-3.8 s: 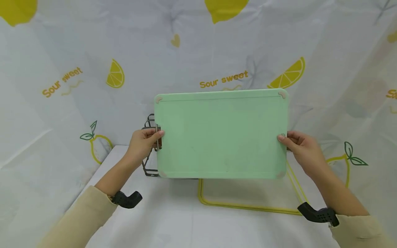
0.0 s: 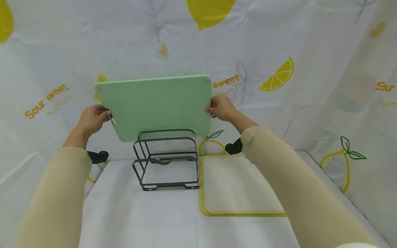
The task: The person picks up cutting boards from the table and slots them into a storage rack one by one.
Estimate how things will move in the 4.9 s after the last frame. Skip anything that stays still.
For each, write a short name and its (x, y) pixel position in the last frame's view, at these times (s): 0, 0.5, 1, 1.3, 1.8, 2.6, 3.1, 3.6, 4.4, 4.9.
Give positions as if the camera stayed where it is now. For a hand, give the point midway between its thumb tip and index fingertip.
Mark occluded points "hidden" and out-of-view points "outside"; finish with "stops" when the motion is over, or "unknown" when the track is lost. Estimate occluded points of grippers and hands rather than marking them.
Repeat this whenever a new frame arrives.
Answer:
mint green cutting board: (158, 111) (160, 123) (164, 133) stops
left hand: (114, 110) (118, 121) (124, 132) (125, 135) (112, 138) (167, 182) (198, 201) (215, 202) (222, 207) (223, 206)
right hand: (210, 109) (210, 121) (211, 132) (211, 135) (224, 141) (266, 188) (285, 196) (288, 206) stops

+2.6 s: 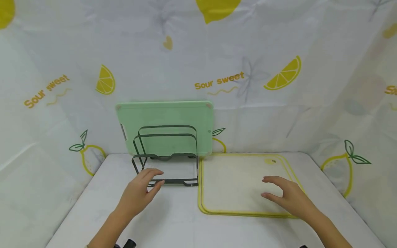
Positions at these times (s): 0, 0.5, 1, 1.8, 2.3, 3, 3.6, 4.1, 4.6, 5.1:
left hand: (166, 179) (197, 199) (214, 201) (221, 206) (222, 205) (222, 205) (222, 205) (222, 203) stops
right hand: (267, 189) (286, 198) (288, 207) (292, 204) (290, 205) (290, 209) (291, 209) (292, 207) stops

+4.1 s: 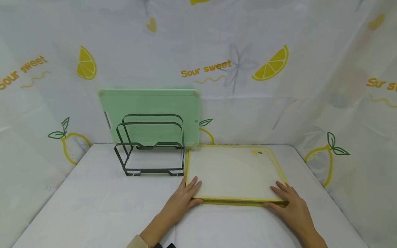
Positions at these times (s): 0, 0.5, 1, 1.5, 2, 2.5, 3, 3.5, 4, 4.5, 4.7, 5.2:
left hand: (206, 193) (207, 192) (207, 192) (206, 191) (204, 189) (202, 188) (201, 188) stops
right hand: (274, 197) (276, 197) (276, 196) (279, 196) (280, 196) (282, 196) (282, 195) (283, 194) (289, 192) stops

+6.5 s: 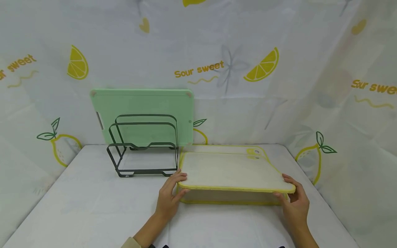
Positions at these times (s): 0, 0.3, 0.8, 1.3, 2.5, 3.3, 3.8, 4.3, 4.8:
white cutting board with yellow rim: (233, 170) (233, 170) (233, 169) (234, 164) (236, 157) stops
left hand: (192, 185) (193, 184) (193, 181) (193, 170) (194, 157) (193, 153) (193, 153) (190, 151) (189, 152)
right hand: (285, 186) (285, 185) (285, 182) (287, 171) (288, 157) (289, 156) (296, 157) stops

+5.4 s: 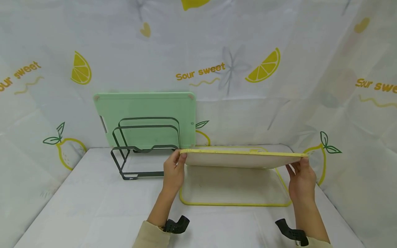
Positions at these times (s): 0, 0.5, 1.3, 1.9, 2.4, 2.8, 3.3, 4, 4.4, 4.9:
right hand: (303, 156) (304, 154) (303, 156) (299, 157) (299, 157) (298, 156) (298, 157) (298, 158) (298, 157) (295, 159)

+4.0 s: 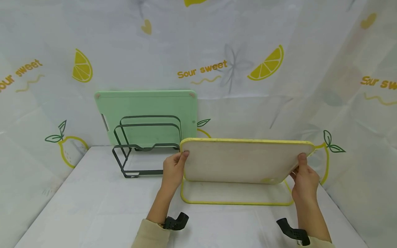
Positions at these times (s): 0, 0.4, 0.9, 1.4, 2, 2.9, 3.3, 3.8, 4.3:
white cutting board with yellow rim: (242, 163) (242, 163) (241, 162) (241, 161) (242, 161) (241, 161) (235, 162) (230, 158) (214, 146)
left hand: (189, 160) (191, 160) (194, 158) (193, 158) (192, 153) (192, 155) (187, 152) (178, 151) (162, 141)
right hand: (300, 157) (301, 157) (297, 159) (298, 157) (295, 161) (296, 162) (292, 162) (288, 160) (275, 150)

